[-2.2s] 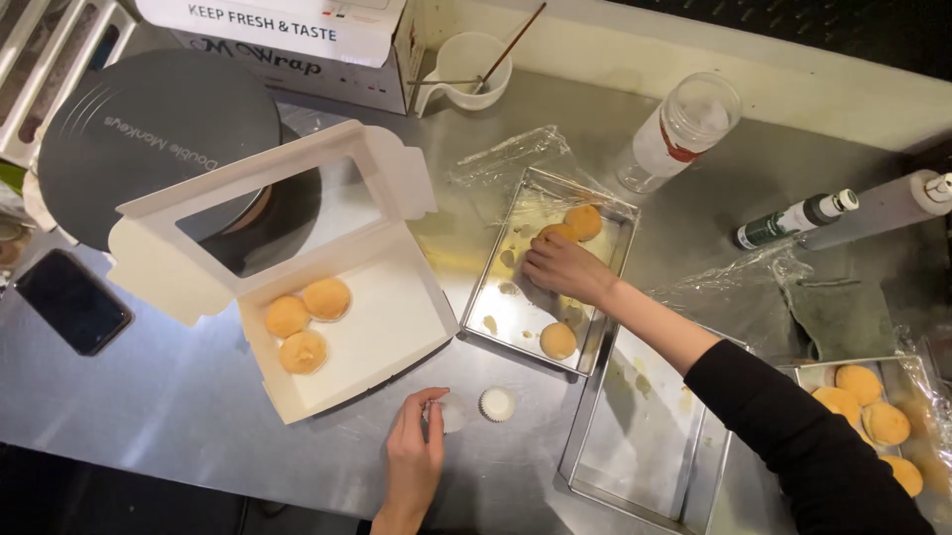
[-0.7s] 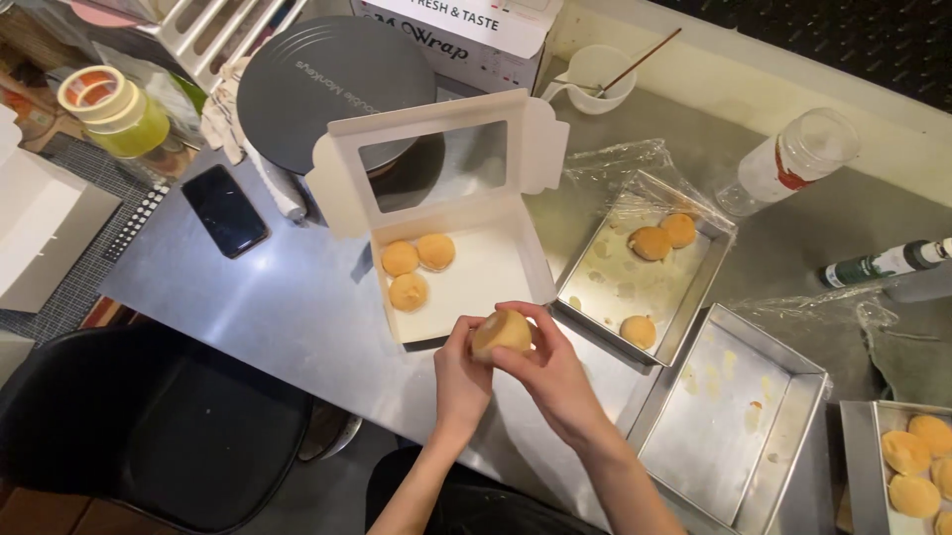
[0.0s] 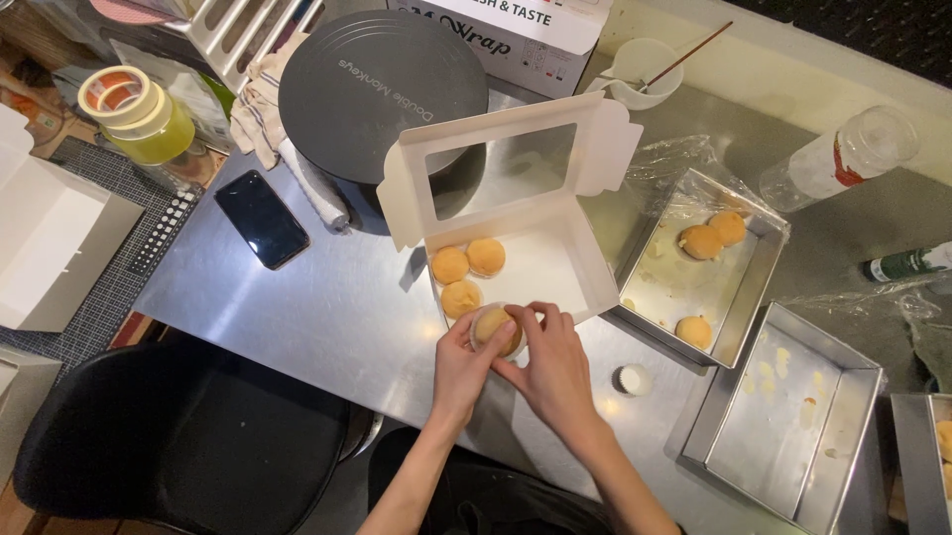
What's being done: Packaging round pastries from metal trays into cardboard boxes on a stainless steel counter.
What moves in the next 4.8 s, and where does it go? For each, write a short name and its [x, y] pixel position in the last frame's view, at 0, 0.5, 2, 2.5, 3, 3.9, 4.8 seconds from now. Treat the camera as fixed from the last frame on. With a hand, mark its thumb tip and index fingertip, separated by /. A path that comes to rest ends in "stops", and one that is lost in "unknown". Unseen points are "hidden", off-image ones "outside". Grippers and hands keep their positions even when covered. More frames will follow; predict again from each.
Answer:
round golden pastry: [495, 328] [486, 311] [465, 320] [457, 322] [446, 323] hidden [451, 322]
round golden pastry with cracked top: [461, 299] [461, 299] [461, 299] [461, 299] [461, 299] [455, 291] [532, 258]
left hand: [515, 326]/[499, 308] [495, 302]/[478, 298] [468, 270]/[465, 265] [463, 269]/[465, 267] [437, 296]/[425, 294] [445, 314]/[439, 300] [430, 309]/[428, 297]
right hand: [492, 360]/[510, 310] [493, 325]/[498, 300] [460, 317]/[476, 302] [453, 326]/[467, 306] [462, 304]/[468, 312] [454, 310]/[462, 279] [516, 283]/[547, 241]

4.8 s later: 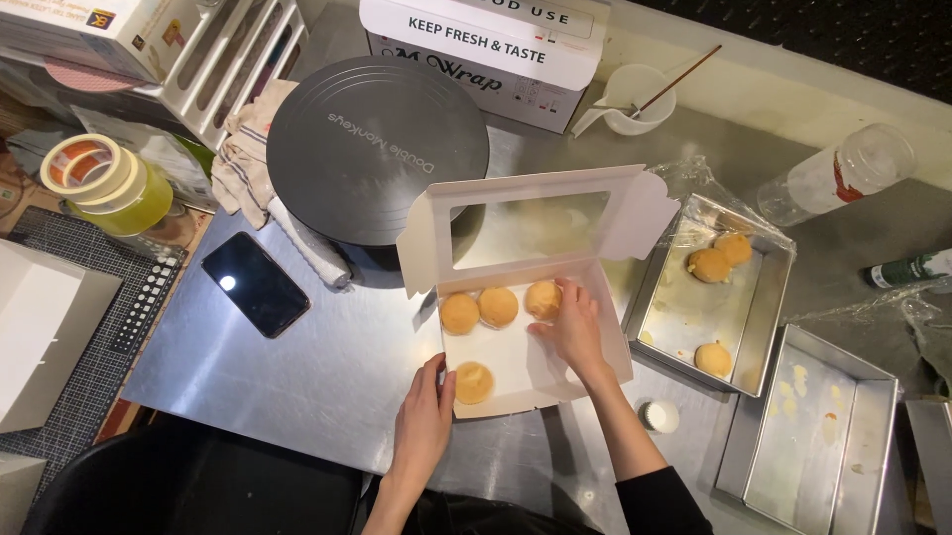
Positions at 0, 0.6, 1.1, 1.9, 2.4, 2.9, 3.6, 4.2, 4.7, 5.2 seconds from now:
round browned pastry: [732, 248] [732, 248] [732, 248] [731, 243] [707, 281] [682, 322] stops
round golden pastry: [708, 265] [708, 265] [708, 265] [708, 265] [708, 265] [708, 265] [712, 261] [688, 282] [711, 313] [694, 333]
white paper liner cup: hidden hidden hidden hidden hidden [667, 408] [603, 451] [540, 461] [542, 448] [526, 457]
left hand: [451, 377]/[446, 360] [455, 367]/[428, 336] [636, 417]/[666, 398] [620, 414]/[631, 396] [619, 417]/[637, 401] [655, 405]/[652, 408] [599, 445]/[601, 436] [537, 458]/[539, 444] [533, 447]/[546, 432] [524, 459]/[539, 447]
right hand: [530, 329]/[558, 283] [630, 321]/[625, 309] [859, 453]/[813, 433] [738, 260]/[719, 244] [766, 249]/[766, 244] [677, 341]/[687, 303] [706, 278]/[720, 246] [676, 286]/[684, 289] [700, 308]/[713, 296] [682, 353]/[683, 311]

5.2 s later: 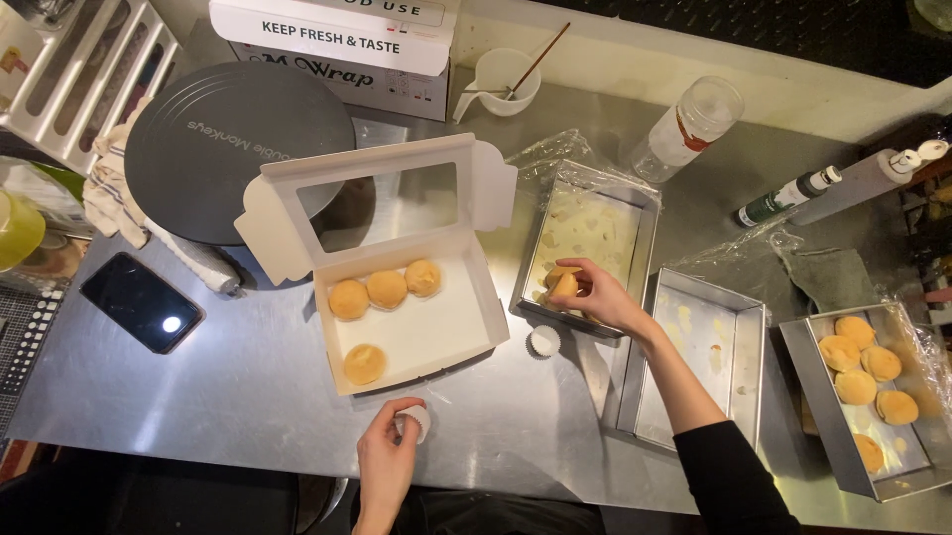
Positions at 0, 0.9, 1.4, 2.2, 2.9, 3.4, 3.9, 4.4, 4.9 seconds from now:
round golden pastry: [562, 282] [400, 345] [383, 349] [369, 324] [369, 324] [357, 324] stops
white paper liner cup: [412, 422] [390, 363] [372, 346] [360, 323] hidden hidden hidden hidden hidden
left hand: [410, 423]/[425, 410] [388, 345]/[405, 343] [358, 340]/[381, 361] [389, 325]/[363, 313] [381, 332]/[353, 293] [369, 364]/[348, 336] [367, 358]/[343, 322] [321, 349]/[312, 338] [328, 365]/[321, 351]
right hand: [552, 302]/[555, 265] [381, 372]/[399, 311] [380, 378]/[368, 326] [373, 356]/[389, 307] [373, 348]/[365, 315] [372, 338]/[382, 317] [365, 336]/[377, 314] [342, 330]/[377, 313] [342, 317]/[372, 304]

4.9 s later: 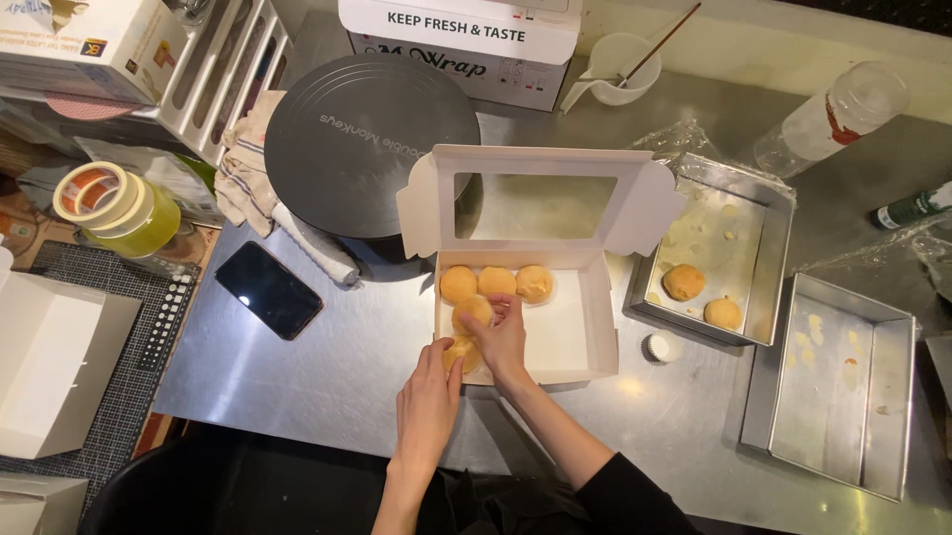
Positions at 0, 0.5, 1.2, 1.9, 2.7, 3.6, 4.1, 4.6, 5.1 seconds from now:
white cardboard box with window lid: [524, 296] [524, 296] [524, 296] [503, 293] [514, 285] stops
round golden pastry: [473, 314] [585, 294] [584, 285] [577, 281] [569, 277] stops
round golden pastry: hidden outside outside outside outside outside outside [767, 368] [576, 360]
white paper liner cup: hidden hidden hidden hidden hidden hidden [699, 349] [690, 371] [560, 351]
left hand: [460, 362]/[451, 347] [592, 351]/[574, 262] [580, 305]/[590, 269] [570, 293]/[574, 254] [659, 342]/[646, 332] [623, 342]/[629, 316] [710, 343]/[702, 335] [683, 360]/[679, 368] [540, 335]/[562, 354]
right hand: [463, 313]/[489, 301] [580, 304]/[604, 270] [635, 303]/[650, 285] [603, 323]/[602, 299] outside outside outside [741, 380]/[748, 340] [562, 382]/[566, 332]

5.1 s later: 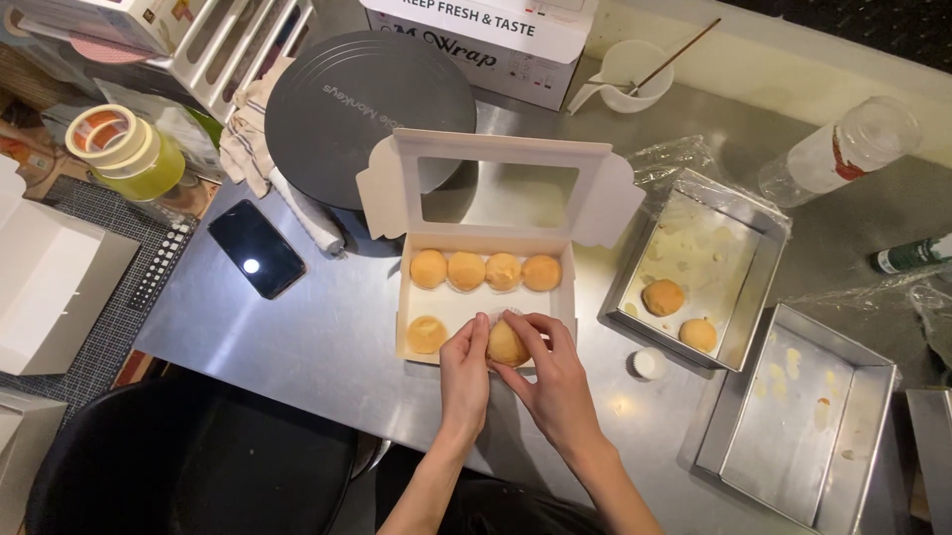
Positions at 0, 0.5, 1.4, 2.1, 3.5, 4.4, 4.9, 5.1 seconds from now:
round golden pastry: [507, 342] [453, 298] [425, 295] stops
left hand: [481, 315]/[500, 336] [472, 300]/[462, 279] [390, 288]/[374, 278] [430, 321]/[426, 307] [567, 339]/[565, 327] [588, 369]/[603, 347] [637, 373]/[633, 355] [639, 372]/[637, 354]
right hand: [496, 364]/[505, 315] [443, 328]/[461, 282] [429, 296]/[440, 286] [519, 335]/[514, 322] outside outside outside outside

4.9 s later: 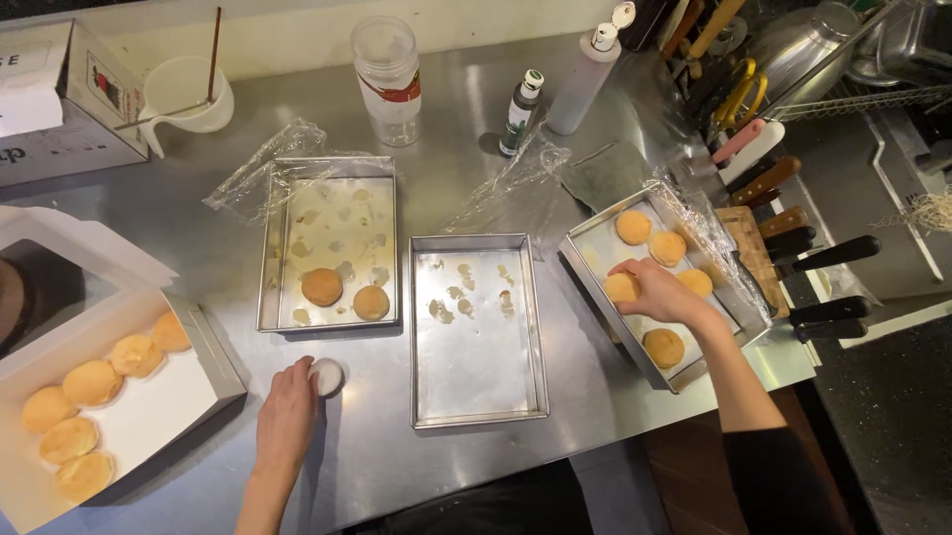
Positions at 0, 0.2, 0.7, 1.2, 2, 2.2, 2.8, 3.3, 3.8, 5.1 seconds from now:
round golden pastry: [620, 288] [627, 289] [512, 310] [354, 357] [359, 360] [349, 363] [143, 471] [57, 492] [52, 476] [49, 433]
white paper liner cup: hidden hidden hidden [299, 375] [259, 407] [270, 440] [165, 474] [20, 493] [21, 489] hidden
left hand: [315, 381]/[311, 364] [314, 380]/[306, 363] [325, 379]/[319, 385] [304, 392]/[294, 386] [280, 419]/[279, 417] [291, 451]/[279, 448] [161, 461]/[163, 457] outside/[14, 526] [41, 478]/[41, 445] outside
right hand: [621, 311]/[611, 277] [632, 310]/[615, 284] [507, 342]/[495, 293] [335, 374]/[352, 342] [335, 375]/[358, 343] [321, 393]/[347, 350] [99, 524]/[137, 440] [43, 530]/[16, 479] [55, 524]/[6, 442] [69, 460]/[60, 397]

